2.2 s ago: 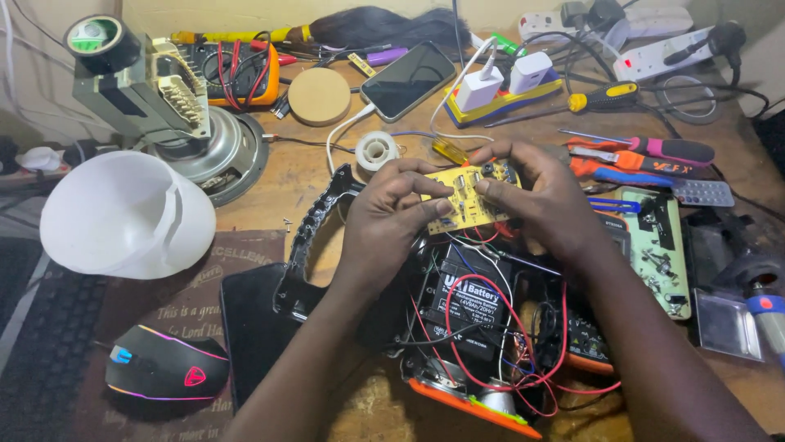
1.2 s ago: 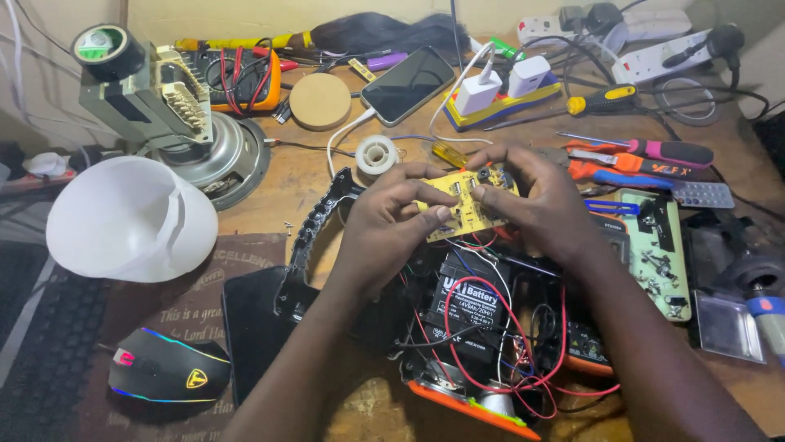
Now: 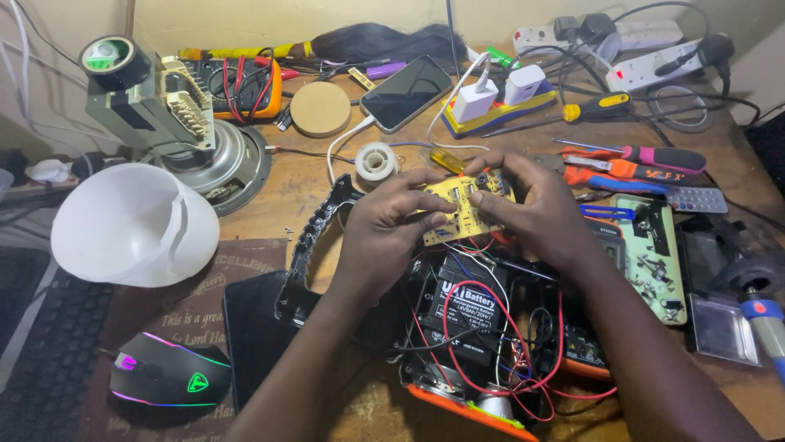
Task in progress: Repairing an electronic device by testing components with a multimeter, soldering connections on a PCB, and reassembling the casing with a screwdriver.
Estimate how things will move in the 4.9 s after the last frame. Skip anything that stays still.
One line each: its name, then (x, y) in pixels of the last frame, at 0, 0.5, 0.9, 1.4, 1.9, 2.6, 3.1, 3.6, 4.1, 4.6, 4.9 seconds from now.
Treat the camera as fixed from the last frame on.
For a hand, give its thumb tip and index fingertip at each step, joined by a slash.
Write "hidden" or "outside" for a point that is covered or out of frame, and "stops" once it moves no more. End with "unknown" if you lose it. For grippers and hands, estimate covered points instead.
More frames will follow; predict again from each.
yellow and green circuit board: (465, 207) (464, 209) (463, 208) (463, 208) (464, 208) (466, 209) (466, 211) (468, 211) (459, 207) (479, 199) (468, 198)
left hand: (442, 211)/(453, 204) (440, 209)/(451, 202) (440, 209)/(447, 203) (444, 212)/(448, 204) (439, 209)/(450, 202) (442, 210)/(455, 207) (452, 223)/(453, 199) (442, 212)/(453, 207) (438, 209)/(436, 197) (465, 247)/(460, 188) (465, 246)/(451, 181)
right hand: (475, 196)/(470, 167) (476, 194)/(470, 167) (475, 196)/(467, 168) (474, 196)/(468, 167) (477, 194)/(469, 167) (477, 195)/(469, 165) (477, 196)/(471, 168) (477, 194)/(471, 167) (488, 183)/(479, 155) (511, 154)/(490, 151) (503, 176)/(492, 143)

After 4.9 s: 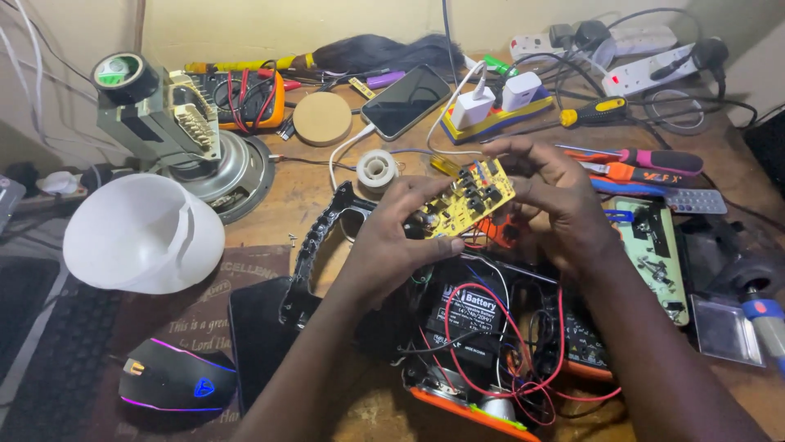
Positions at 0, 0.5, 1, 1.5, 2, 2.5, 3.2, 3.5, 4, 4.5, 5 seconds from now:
yellow and green circuit board: (466, 203) (457, 195) (449, 204) (432, 206) (420, 211) (425, 209) (428, 209) (431, 207) (454, 206) (458, 214) (452, 208)
black casing half with handle: (337, 266) (337, 266) (337, 266) (337, 266) (337, 266) (337, 266) (337, 266) (337, 266) (337, 266) (337, 266) (355, 279)
left hand: (464, 249)/(449, 186) (434, 204)/(449, 194) (438, 205)/(442, 179) (415, 204)/(414, 173) (421, 207)/(417, 172) (419, 197)/(420, 173) (409, 190)/(416, 167) (421, 192)/(418, 167) (436, 206)/(438, 190) (371, 182)/(386, 182) (339, 195)/(332, 174)
right hand: (499, 180)/(488, 148) (489, 171)/(489, 166) (492, 173)/(485, 169) (476, 213)/(461, 208) (464, 235)/(445, 222) (465, 224)/(449, 221) (468, 224)/(453, 220) (471, 220)/(452, 213) (473, 187)/(457, 145) (485, 202)/(464, 174) (478, 201)/(465, 173)

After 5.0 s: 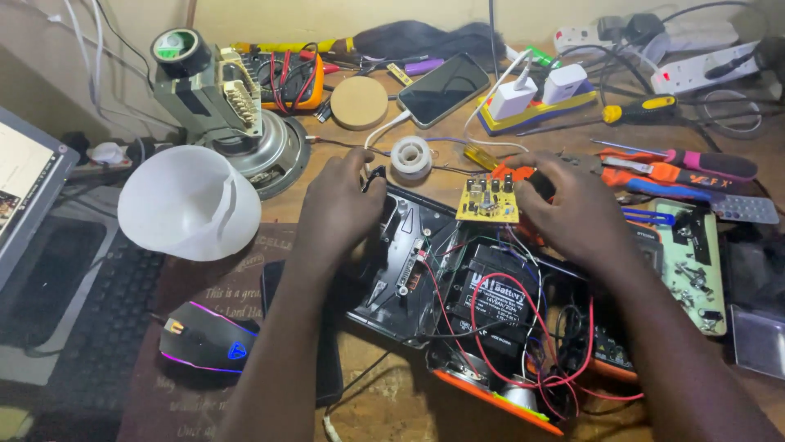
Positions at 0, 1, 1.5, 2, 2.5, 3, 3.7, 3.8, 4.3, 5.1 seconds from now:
black casing half with handle: (390, 260) (472, 265) (470, 261) (472, 263) stops
left hand: (377, 179)/(370, 158) (475, 234)/(493, 180) (431, 197)/(441, 167) (442, 240)/(453, 174) (442, 240)/(452, 168) (439, 235)/(454, 167) (441, 238)/(454, 167) (443, 237)/(453, 170) (437, 257)/(442, 239) (439, 270)/(440, 260)
right hand: (518, 192)/(506, 164) (527, 170)/(515, 155) (544, 202)/(530, 174) (546, 208)/(526, 176) (545, 209)/(523, 178) (544, 210)/(525, 176) (540, 209)/(520, 186) (544, 213)/(521, 179) (545, 208)/(525, 172) (536, 210)/(522, 173)

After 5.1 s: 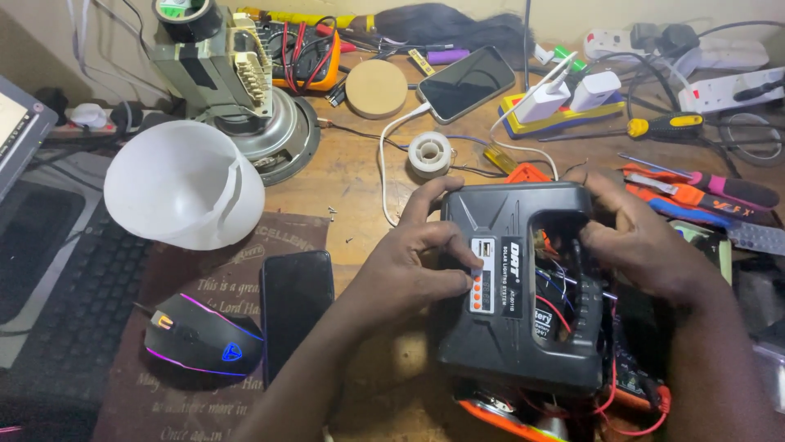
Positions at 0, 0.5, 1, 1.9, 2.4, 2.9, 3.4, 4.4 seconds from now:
left hand: (470, 285)/(473, 275) (473, 269)/(478, 223) (480, 276)/(484, 220) (478, 285)/(482, 220) (478, 300)/(491, 224) (476, 303)/(490, 221) (477, 284)/(486, 225) (475, 278)/(480, 232)

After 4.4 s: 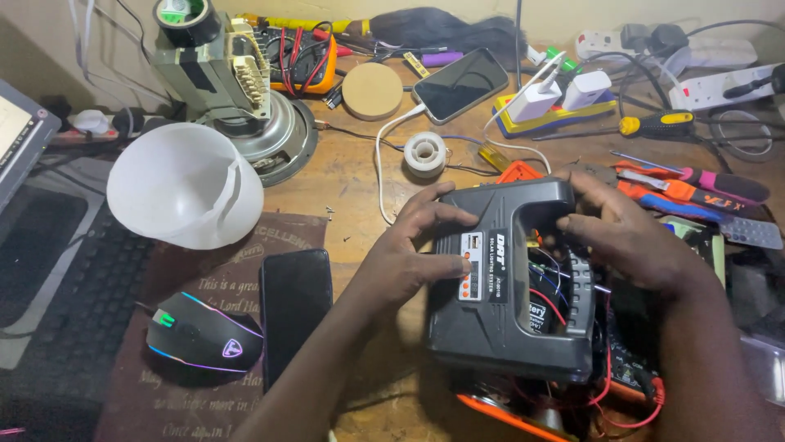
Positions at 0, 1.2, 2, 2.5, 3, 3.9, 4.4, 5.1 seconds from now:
black casing half with handle: (505, 273) (413, 236) (422, 241) (386, 265) (372, 270) (400, 254) (408, 261) (400, 268)
translucent yellow screwdriver: (494, 158) (494, 158) (494, 158) (494, 158) (494, 158) (494, 158) (496, 153) (520, 165)
left hand: (467, 270)/(471, 226) (382, 289)/(384, 238) (425, 312)/(429, 290) (440, 330)/(433, 301) (375, 391)/(384, 362) (425, 322)/(436, 270) (425, 319)/(439, 279) (419, 238)/(448, 219)
right hand: (558, 222)/(539, 179) (562, 199)/(545, 192) (549, 209)/(530, 197) (720, 173)/(704, 162) (713, 188)/(692, 171) (612, 191)/(598, 189) (523, 175)/(532, 171) (513, 197)/(526, 128)

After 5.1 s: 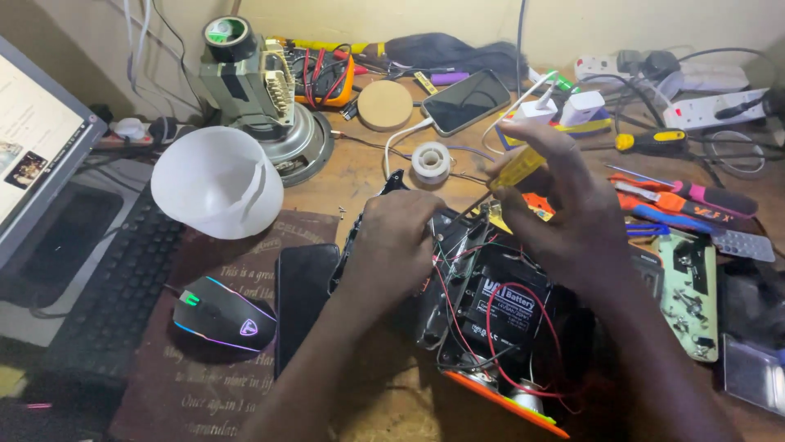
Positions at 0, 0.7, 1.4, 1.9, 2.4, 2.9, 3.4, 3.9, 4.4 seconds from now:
translucent yellow screwdriver: (513, 172) (515, 182) (507, 182) (497, 179) (497, 187) (481, 204) (490, 182) (481, 187) (471, 181)
left hand: (417, 233)/(443, 216) (421, 251)/(440, 239) (454, 251)/(458, 229) (298, 292)/(322, 258) (337, 308)/(333, 261) (330, 308)/(329, 270) (309, 285)/(325, 250) (434, 244)/(440, 241) (435, 241)/(439, 239)
right hand: (497, 192)/(505, 132) (498, 195)/(511, 137) (487, 191)/(491, 138) (475, 179)/(475, 154) (480, 208)/(485, 158) (488, 200)/(477, 184) (512, 175)/(493, 132) (453, 214)/(461, 187) (456, 216)/(454, 193)

